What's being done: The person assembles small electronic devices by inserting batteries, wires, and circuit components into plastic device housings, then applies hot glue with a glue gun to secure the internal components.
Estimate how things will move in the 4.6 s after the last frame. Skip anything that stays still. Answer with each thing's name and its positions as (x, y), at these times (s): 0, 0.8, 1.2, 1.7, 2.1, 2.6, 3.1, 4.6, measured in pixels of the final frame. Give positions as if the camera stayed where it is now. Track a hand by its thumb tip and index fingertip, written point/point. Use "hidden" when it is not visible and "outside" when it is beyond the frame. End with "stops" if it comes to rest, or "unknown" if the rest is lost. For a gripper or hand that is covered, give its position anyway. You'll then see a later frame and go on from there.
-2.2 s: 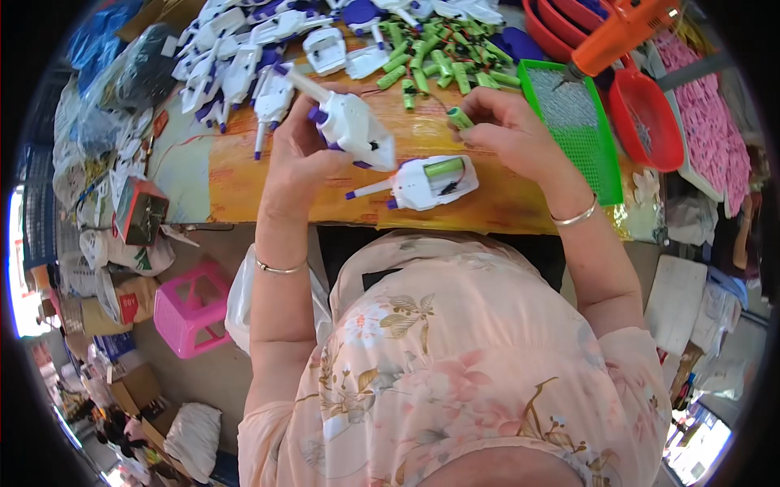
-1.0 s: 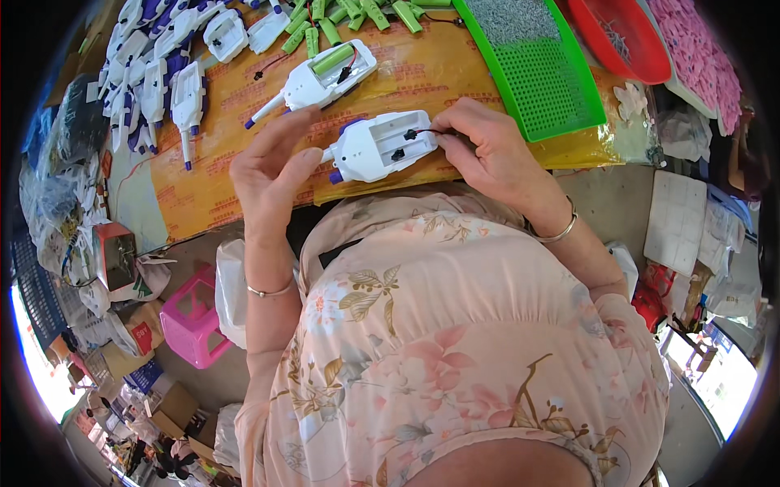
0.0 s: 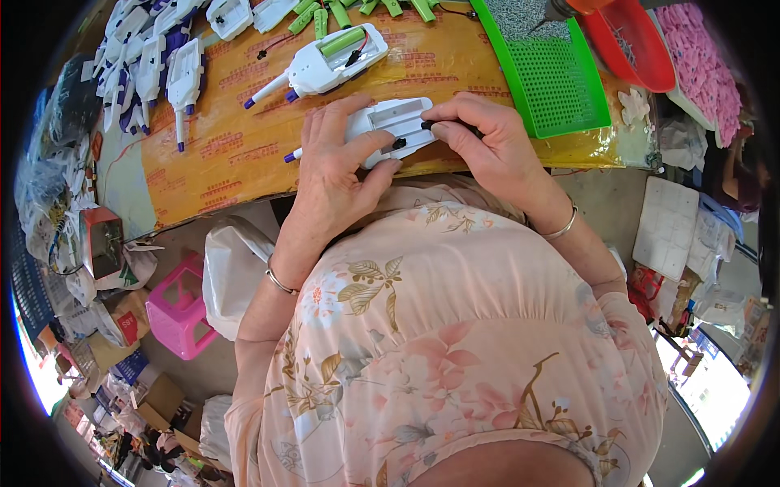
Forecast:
green battery with wires: hidden hidden hidden hidden hidden (448, 132) (395, 113) (388, 129)
left hand: (386, 167)/(388, 138) (394, 162)/(392, 138) (396, 160)/(396, 141) (399, 160)/(396, 144) (396, 158)/(397, 144) (385, 161)/(387, 140) (379, 137)/(382, 104) (396, 142)/(401, 129)
right hand: (437, 130)/(426, 121) (428, 138)/(424, 132) (425, 142)/(427, 135) (427, 145)/(419, 134) (420, 152)/(422, 150) (459, 144)/(449, 122) (416, 140)/(405, 125) (423, 138)/(420, 130)

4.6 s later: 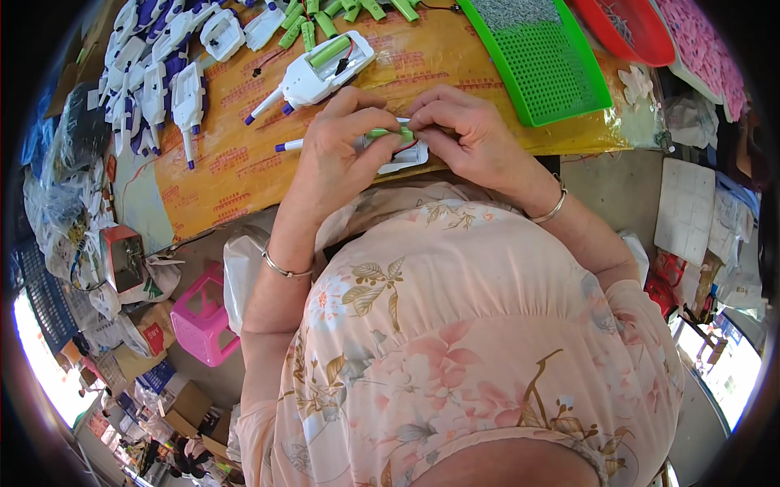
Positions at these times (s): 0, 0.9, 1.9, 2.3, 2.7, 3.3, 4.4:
green battery with wires: (385, 131) (397, 125) (401, 123) (404, 121) (387, 135) (403, 138) hidden
white plastic battery cover: hidden hidden hidden hidden outside outside (402, 129)
left hand: (395, 143)/(397, 130) (383, 137)/(390, 124) (386, 128)/(391, 119) (388, 124)/(393, 120) (398, 150)/(395, 127) (412, 157)/(407, 130) (385, 178)/(370, 115)
right hand: (422, 137)/(417, 129) (423, 129)/(417, 118) (423, 142)/(415, 137) (426, 135)/(421, 126) (436, 131)/(425, 113) outside (419, 150)/(408, 103)

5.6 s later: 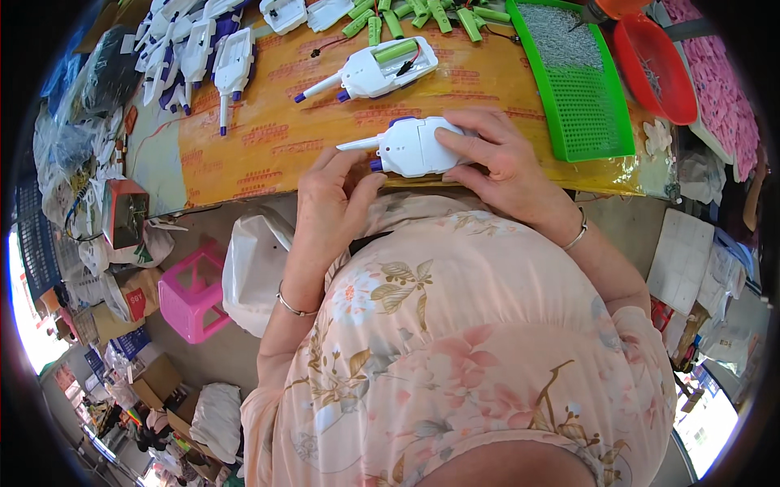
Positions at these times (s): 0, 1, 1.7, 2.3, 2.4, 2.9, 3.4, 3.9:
white and purple device housing: (384, 68) (384, 68) (384, 68) (385, 75) (391, 76) (406, 89) (403, 83) (410, 82)
white plastic battery cover: (329, 12) (329, 12) (329, 12) (329, 12) (329, 12) (324, 17) (380, 21) (433, 76)
left hand: (375, 178)/(371, 162) (372, 180)/(370, 165) (367, 105)/(346, 65) (353, 107)/(350, 94) (357, 107)/(354, 93) (368, 128)/(361, 107) (371, 117)/(360, 80) (396, 115)/(394, 67)
right hand: (454, 175)/(440, 137) (453, 182)/(439, 141) (449, 70)/(444, 26) (424, 91)/(391, 52) (427, 93)/(392, 53) (353, 32)/(341, 22) (381, 6)/(369, 7) (438, 75)/(419, 52)

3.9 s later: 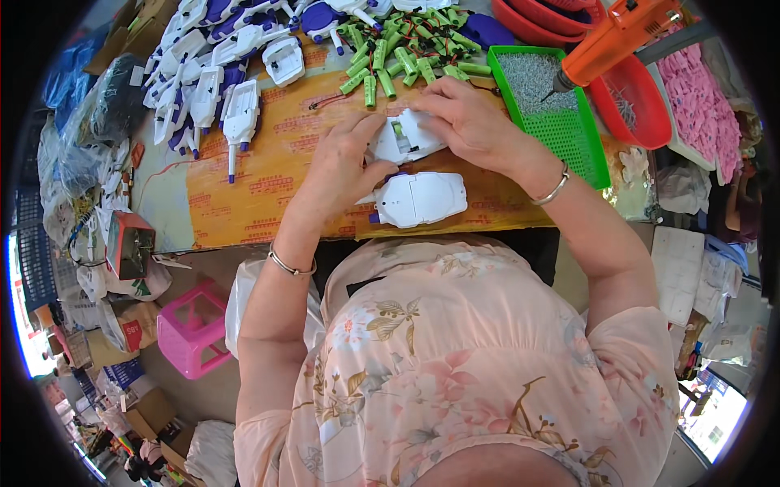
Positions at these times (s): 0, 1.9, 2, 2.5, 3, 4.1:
white and purple device housing: (402, 138) (430, 141) (427, 142) (419, 141) stops
white plastic battery cover: (423, 131) (451, 143) (451, 142) (445, 139) (439, 142) (437, 143)
orange electric screwdriver: (615, 37) (582, 65) (584, 55) stops
left hand: (390, 168)/(387, 123) (434, 161)/(429, 105) (419, 162)/(417, 108) (402, 165)/(409, 121) (407, 163)/(419, 119) (375, 166)/(376, 158)
right hand: (427, 129)/(410, 108) (626, 73)/(657, 33) (523, 129)/(545, 87) (458, 158)/(442, 127) (456, 151)/(443, 136) (454, 159)/(449, 138)

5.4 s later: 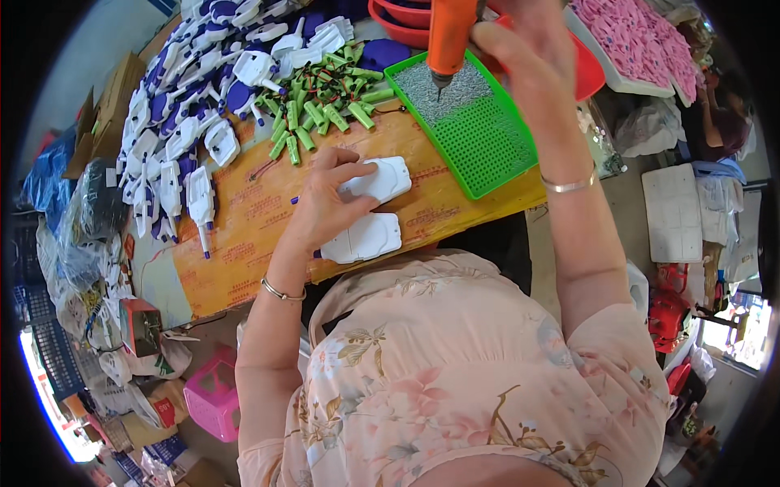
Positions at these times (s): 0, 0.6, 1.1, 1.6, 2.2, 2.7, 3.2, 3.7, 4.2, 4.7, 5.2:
white and purple device housing: (358, 239) (358, 239) (358, 239) (358, 239) (358, 239) (358, 239) (358, 239) (358, 239) (358, 239) (358, 239) (377, 224)
white and purple device housing: (372, 183) (375, 179) (377, 178) (375, 179) (377, 178) (377, 178) (378, 178) (378, 179) (382, 175) (373, 161) (373, 161)
white plastic battery cover: (377, 234) (377, 234) (377, 234) (377, 234) (377, 234) (377, 234) (377, 234) (377, 234) (377, 234) (377, 234) (397, 217)
white plastic battery cover: (389, 177) (392, 176) (393, 175) (391, 176) (393, 174) (394, 173) (394, 173) (394, 173) (398, 172) (389, 153) (389, 153)
orange electric screwdriver: (451, 27) (522, 57) (541, 57) (537, 59) (538, 59) (541, 57) (451, 76) (436, 84) (440, 78) (538, 58) (533, 59)
left hand: (370, 204)/(372, 171) (367, 203)/(370, 168) (366, 205)/(369, 170) (363, 208)/(368, 172) (365, 206)/(369, 170) (368, 203)/(372, 168) (374, 201)/(376, 166) (375, 202)/(381, 167) (378, 197)/(380, 164) (347, 227)/(341, 180) (360, 258)/(365, 211)
right hand: (508, 39)/outside (521, 57)/(506, 23) (512, 37)/(525, 49) (509, 40)/(521, 54) (509, 40)/(524, 53) (513, 35)/(526, 40) (388, 135)/(409, 103) (373, 123)/(394, 106) (384, 123)/(398, 113) (501, 35)/(514, 46) (502, 42)/(517, 55)

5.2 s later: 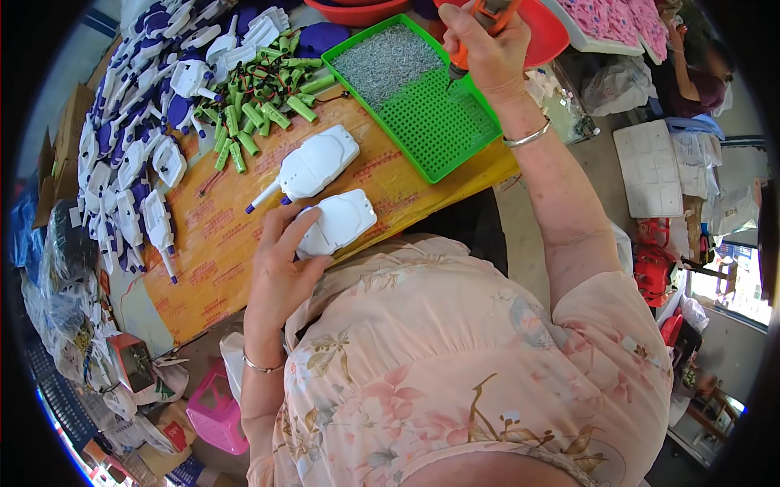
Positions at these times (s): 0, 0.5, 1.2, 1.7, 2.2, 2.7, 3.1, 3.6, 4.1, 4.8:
white and purple device housing: (331, 224) (343, 212) (345, 211) (346, 211) (344, 207) (331, 196) (325, 149) (188, 298) (285, 363) hidden
white and purple device housing: (317, 163) (317, 163) (317, 163) (317, 163) (317, 163) (317, 163) (266, 226) (217, 302) (302, 363) hidden
white plastic battery cover: (350, 214) (362, 201) (362, 200) (362, 201) (361, 199) (345, 181) (337, 133) hidden hidden hidden
orange electric screwdriver: (483, 23) (478, 22) (428, 86) (413, 87) (414, 86) outside stops
left hand: (321, 260)/(317, 212) (336, 252)/(340, 209) (337, 247)/(342, 205) (344, 250)/(348, 208) (337, 242)/(343, 202) (326, 234)/(299, 180) (321, 189)/(298, 138) (220, 333)/(225, 273) (300, 369)/(300, 370) (198, 354)/(192, 342)
right hand: (444, 9)/(463, 20) (439, 7)/(460, 22) (328, 162)/(359, 102) (334, 151)/(353, 136) (349, 159)/(356, 115) (480, 126)/(495, 87) (387, 212)/(389, 213) (368, 196)/(369, 202) (370, 199)/(371, 201) (382, 183)/(383, 187)

